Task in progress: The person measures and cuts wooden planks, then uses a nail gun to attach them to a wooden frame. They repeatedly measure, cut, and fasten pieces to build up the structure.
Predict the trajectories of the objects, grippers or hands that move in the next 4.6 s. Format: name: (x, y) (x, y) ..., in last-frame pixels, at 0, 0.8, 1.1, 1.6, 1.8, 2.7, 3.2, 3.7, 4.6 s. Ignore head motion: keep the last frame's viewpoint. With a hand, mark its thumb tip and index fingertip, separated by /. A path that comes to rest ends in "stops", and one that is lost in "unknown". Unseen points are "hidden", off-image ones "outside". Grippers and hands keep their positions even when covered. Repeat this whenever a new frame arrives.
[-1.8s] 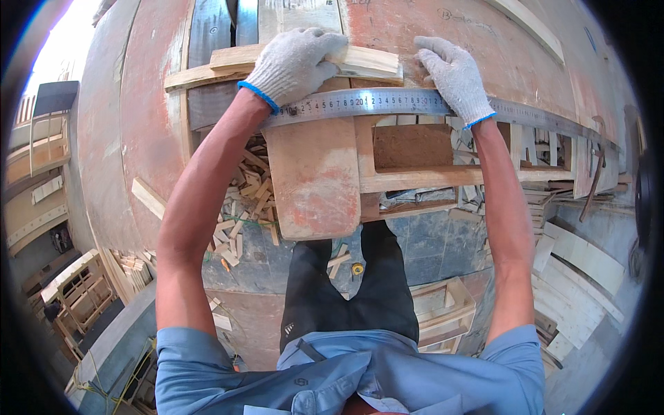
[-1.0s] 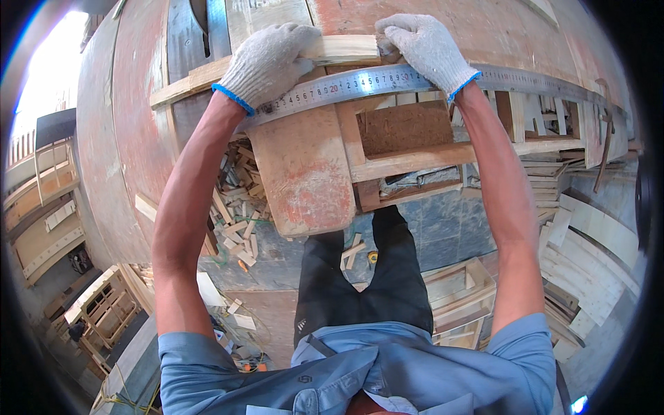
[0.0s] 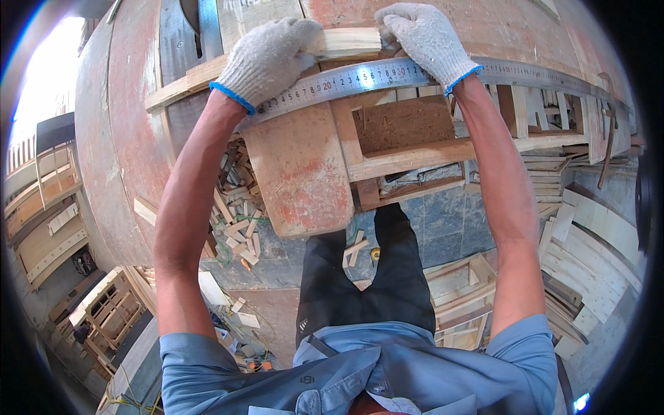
short wooden strip: (284, 50) (284, 49) (283, 48) (262, 44) (262, 39) outside outside (236, 167) (403, 291)
longer wooden strip: (216, 77) (214, 77) (214, 77) (222, 69) (220, 64) (235, 16) (227, 7) (259, 126) (386, 271)
left hand: (301, 51)/(310, 28) (304, 55)/(306, 28) (305, 56)/(306, 35) (319, 45)/(319, 33) (319, 35)/(317, 28) outside outside (273, 165)/(268, 129) (398, 294)/(396, 290)
right hand: (387, 20)/(381, 16) (389, 22)/(379, 27) (385, 19)/(381, 22) (341, 51)/(332, 21) (341, 44)/(339, 25) outside outside (328, 171)/(318, 132) (394, 288)/(398, 283)

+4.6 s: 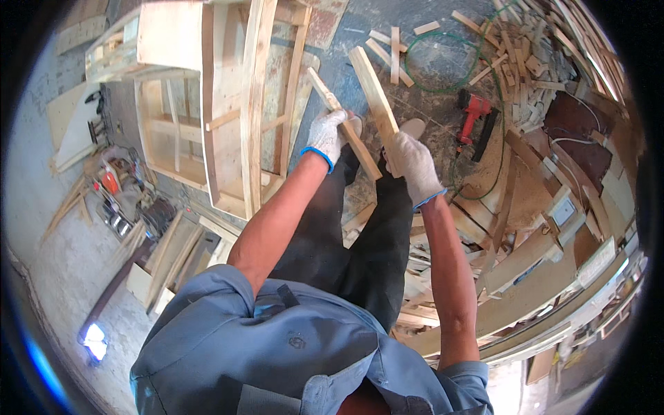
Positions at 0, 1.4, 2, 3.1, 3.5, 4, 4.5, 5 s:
short wooden strip: (343, 123) (255, 96) (237, 109) (266, 121) (271, 124) (242, 101) (249, 105) (255, 109)
longer wooden strip: (378, 107) (347, 124) stops
red pneumatic nail gun: (474, 116) (474, 116) hidden (493, 110) (490, 106) (453, 79) (307, 82) (247, 80)
left hand: (342, 113)/(347, 111) (233, 133)/(230, 125) (252, 118)/(251, 114) (240, 116)/(237, 113) (246, 119)/(244, 116) (254, 108)/(251, 105) (252, 114)/(252, 107) (250, 122)/(252, 111)
right hand: (395, 139)/(389, 140) (283, 106)/(286, 103) (273, 114)/(276, 108) (478, 117)/(488, 120) (476, 112)/(479, 115) (438, 85)/(440, 87) (304, 71)/(307, 73) (278, 69)/(283, 69)

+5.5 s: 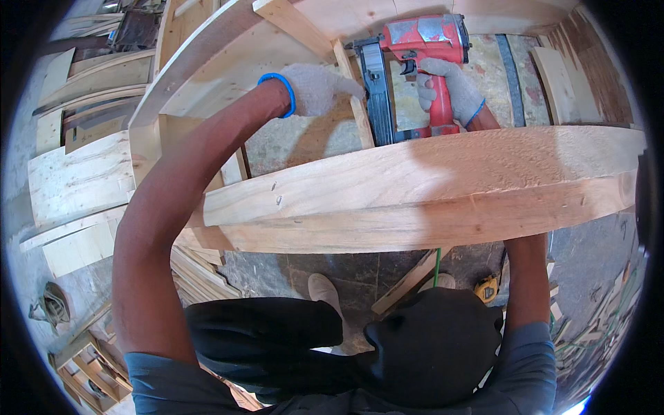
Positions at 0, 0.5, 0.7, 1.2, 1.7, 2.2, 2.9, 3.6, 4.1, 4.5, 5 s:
short wooden strip: (355, 96) (356, 98) (355, 96) (359, 187) (359, 187) (359, 187) (382, 192) hidden hidden (367, 188) (355, 175)
red pneumatic nail gun: (420, 60) (422, 59) (421, 60) (444, 135) (456, 227) (443, 224) (447, 212) (453, 208) (457, 206) (519, 228) (531, 196)
left hand: (326, 97)/(355, 97) (331, 96)/(360, 95) (332, 97)/(361, 93) (255, 138)/(279, 67) (329, 234)/(339, 225) (321, 177)/(325, 168) (308, 112)/(318, 131) (312, 128)/(316, 149) (312, 125)/(319, 145) (305, 110)/(334, 112) (343, 110)/(351, 108)
right hand: (489, 155)/(487, 163) (486, 154)/(485, 164) (484, 148)/(483, 157) (474, 139)/(473, 149) (462, 224)/(459, 233) (446, 231)/(445, 240) (453, 218)/(454, 234) (453, 214)/(457, 227) (456, 211)/(457, 221) (533, 191)/(525, 190) (424, 266)/(422, 257)

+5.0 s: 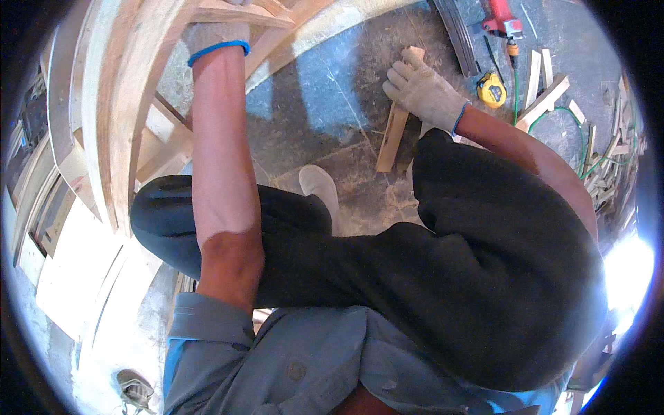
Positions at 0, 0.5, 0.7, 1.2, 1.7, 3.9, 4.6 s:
short wooden strip: (239, 12) (270, 22) outside hidden hidden hidden outside
longer wooden strip: (398, 111) (383, 65) (411, 25) outside outside outside outside
red pneumatic nail gun: (493, 19) (493, 19) (493, 19) (493, 19) (493, 19) (493, 19) (469, 13)
left hand: outside (259, 14)/(250, 14) (264, 20)/(256, 22) (259, 141)/(269, 121) unknown
right hand: (407, 96)/(398, 87) (424, 82)/(432, 76) (428, 34)/(416, 20) outside outside outside outside

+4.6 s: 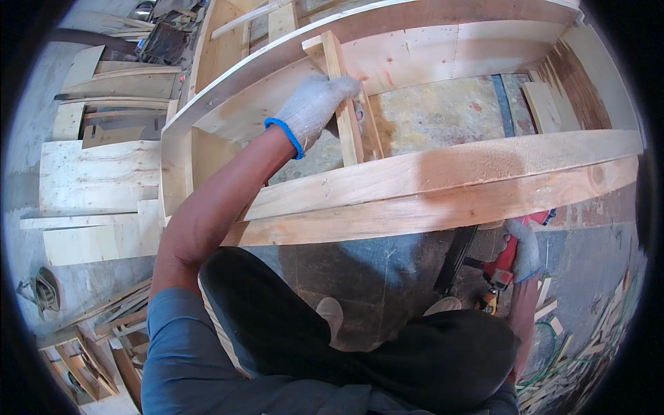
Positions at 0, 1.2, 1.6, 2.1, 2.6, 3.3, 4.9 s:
longer wooden strip: (343, 102) (338, 112) (341, 110) (333, 111) (333, 97) (347, 102) (347, 102)
red pneumatic nail gun: (503, 247) (432, 72) (434, 69) (430, 66) (471, 234) (461, 275) (455, 246)
left hand: (360, 85)/(360, 97) (357, 98)/(338, 105) (357, 100)/(347, 99) (344, 91)/(336, 110) (336, 68)/(336, 74) (341, 213)/(342, 188) (352, 192)/(359, 189)
right hand: (510, 222)/(509, 217) (507, 233)/(510, 215) (504, 230)/(510, 216) (454, 110)/(454, 126) (478, 216)/(471, 226) (465, 263)/(456, 273) (465, 248)/(454, 240)

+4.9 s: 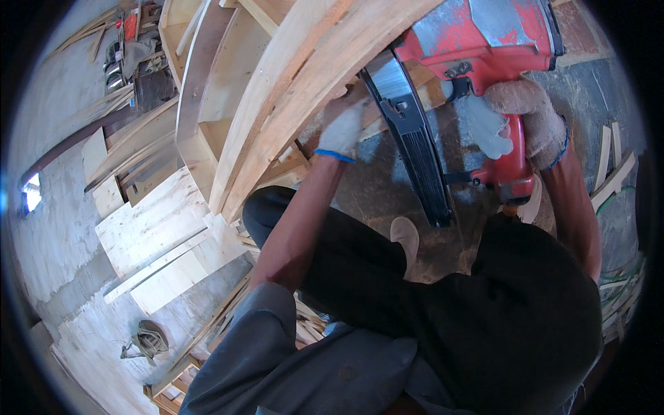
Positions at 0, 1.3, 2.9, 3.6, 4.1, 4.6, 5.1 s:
red pneumatic nail gun: (462, 78) (479, 77) (490, 53) (554, 55) (430, 1) outside hidden
left hand: (358, 97)/(364, 91) (373, 99)/(370, 100) (406, 52)/(397, 43) (414, 76)/(407, 60) (381, 200)/(397, 186) (219, 35)/(231, 38) (230, 36)/(245, 44)
right hand: (491, 89)/(477, 88) (495, 106)/(481, 111) (511, 211)/(517, 158) (574, 150)/(552, 77) (437, 118)/(445, 82) outside outside

